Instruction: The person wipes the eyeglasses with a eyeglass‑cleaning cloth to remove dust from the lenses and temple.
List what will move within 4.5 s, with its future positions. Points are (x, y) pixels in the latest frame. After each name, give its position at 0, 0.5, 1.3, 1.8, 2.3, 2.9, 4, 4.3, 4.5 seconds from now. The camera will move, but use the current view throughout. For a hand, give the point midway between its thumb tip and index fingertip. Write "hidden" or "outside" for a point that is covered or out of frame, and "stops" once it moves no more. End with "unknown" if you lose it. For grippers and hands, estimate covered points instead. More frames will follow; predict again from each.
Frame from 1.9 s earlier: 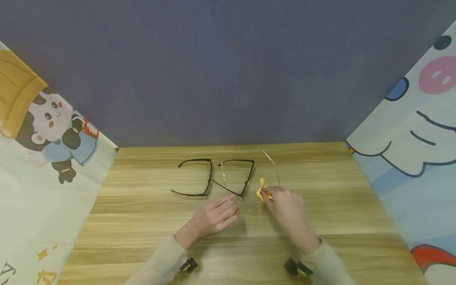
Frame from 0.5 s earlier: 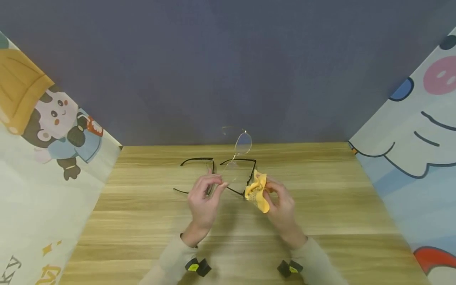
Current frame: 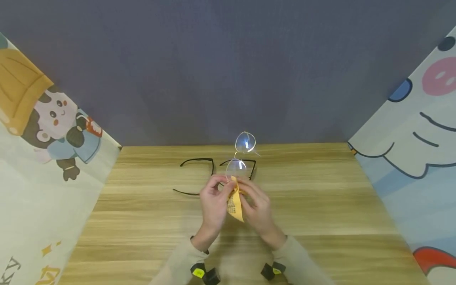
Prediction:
thin gold-rimmed round eyeglasses: (239, 156) (248, 161) (218, 159) (217, 161) (221, 165) (214, 167) (217, 170) stops
yellow cleaning cloth: (235, 201) (234, 203) (241, 200) (253, 202) (237, 199) (249, 205) (244, 208) (251, 210) (249, 211)
left hand: (234, 183) (234, 182) (228, 177) (221, 177) (229, 180) (220, 180) (222, 183) stops
right hand: (239, 190) (234, 191) (240, 191) (247, 196) (237, 194) (245, 200) (244, 202) (248, 206) (246, 206)

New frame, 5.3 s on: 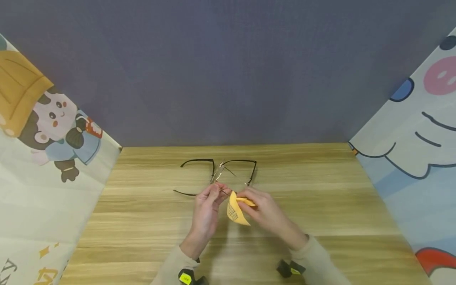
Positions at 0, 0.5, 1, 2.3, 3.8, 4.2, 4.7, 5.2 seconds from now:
thin gold-rimmed round eyeglasses: (217, 175) (223, 157) (235, 140) (253, 156) (258, 160) stops
yellow cleaning cloth: (237, 209) (255, 198) (273, 150) (263, 150) (266, 150) (267, 153) (268, 157) (266, 153)
left hand: (223, 186) (225, 174) (242, 157) (252, 180) (256, 189) stops
right hand: (238, 204) (253, 194) (274, 143) (268, 145) (271, 145) stops

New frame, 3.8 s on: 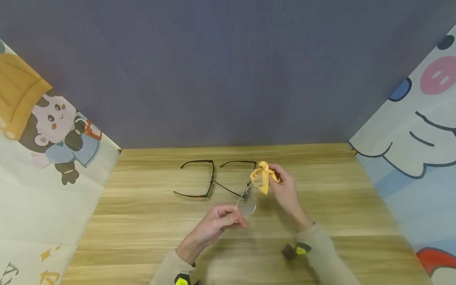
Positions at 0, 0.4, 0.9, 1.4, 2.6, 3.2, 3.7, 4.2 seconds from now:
thin gold-rimmed round eyeglasses: (251, 189) (247, 190) (250, 191) (248, 191) (248, 192) (249, 191) (257, 181) (277, 179)
yellow cleaning cloth: (262, 177) (263, 180) (264, 184) (262, 180) (263, 181) (267, 188) (289, 180) (304, 184)
left hand: (243, 223) (243, 222) (244, 223) (244, 222) (244, 224) (242, 222) (253, 210) (269, 206)
right hand: (268, 172) (268, 176) (269, 178) (268, 175) (268, 176) (271, 182) (296, 176) (311, 180)

